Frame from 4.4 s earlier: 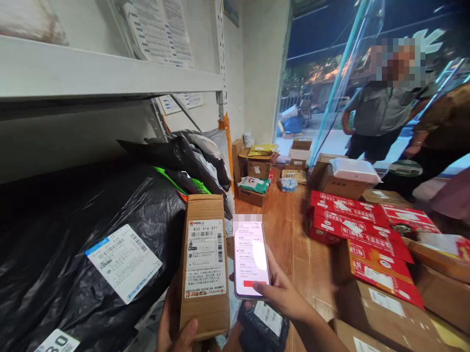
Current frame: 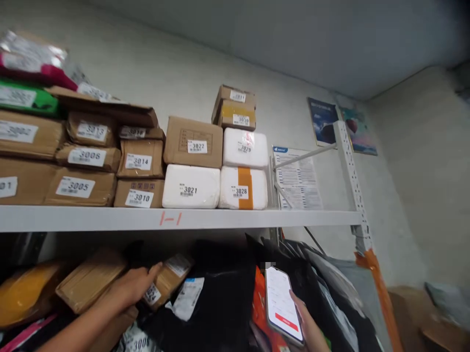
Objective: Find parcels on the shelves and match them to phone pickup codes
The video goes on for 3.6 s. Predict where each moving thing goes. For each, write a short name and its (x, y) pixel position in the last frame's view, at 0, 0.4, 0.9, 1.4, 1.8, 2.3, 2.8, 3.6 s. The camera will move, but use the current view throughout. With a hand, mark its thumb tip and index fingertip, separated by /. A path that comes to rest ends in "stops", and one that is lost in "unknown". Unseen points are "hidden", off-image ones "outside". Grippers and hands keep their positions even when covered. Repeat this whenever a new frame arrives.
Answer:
long brown cardboard box labeled 3024: (169, 279) (169, 281) (170, 279) (166, 285) (160, 280) stops
smartphone with lit screen: (283, 303) (246, 265) (240, 270) (235, 274) (229, 273) stops
flat brown cardboard parcel labeled 3027: (104, 107) (104, 107) (104, 107) (104, 107) (104, 107) (104, 107) (104, 107) (114, 105)
left hand: (163, 262)/(150, 283) (154, 261)/(154, 286) (158, 275)/(153, 275) (150, 284)/(158, 276) (107, 231)/(104, 203) (103, 227)/(106, 205) (76, 177)/(69, 158) (110, 126)/(55, 105)
right hand: (280, 287)/(273, 290) (240, 251)/(241, 263) unknown

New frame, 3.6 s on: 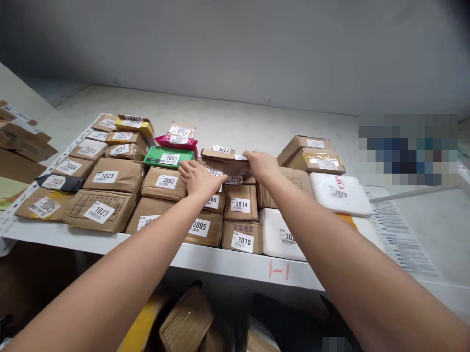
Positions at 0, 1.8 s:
small brown box labeled 3013 with blue-white shipping label: (214, 175) outside
flat brown cardboard parcel labeled 3027: (226, 159) (285, 166)
left hand: (224, 176)/(192, 162) outside
right hand: (251, 163)/(243, 159) outside/(317, 346)

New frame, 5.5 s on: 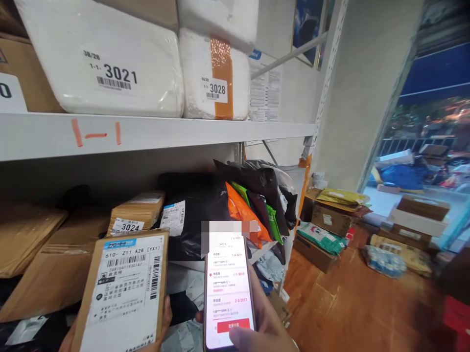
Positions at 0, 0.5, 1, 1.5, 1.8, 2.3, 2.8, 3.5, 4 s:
smartphone with lit screen: (228, 287) (230, 292) (237, 289) (244, 294) (244, 299) (243, 297) (259, 279) (247, 224) (221, 184)
small brown box labeled 3013 with blue-white shipping label: hidden hidden (180, 220) (186, 213) (185, 214) (185, 214) (182, 193) (180, 202) (183, 203)
right hand: (234, 338)/(236, 259) (236, 346)/(237, 258) (259, 297)/(238, 256) (263, 285)/(239, 270) (257, 287)/(232, 289) (260, 286)/(232, 282) (274, 271)/(245, 273) (259, 214)/(235, 221) (225, 172)/(218, 184)

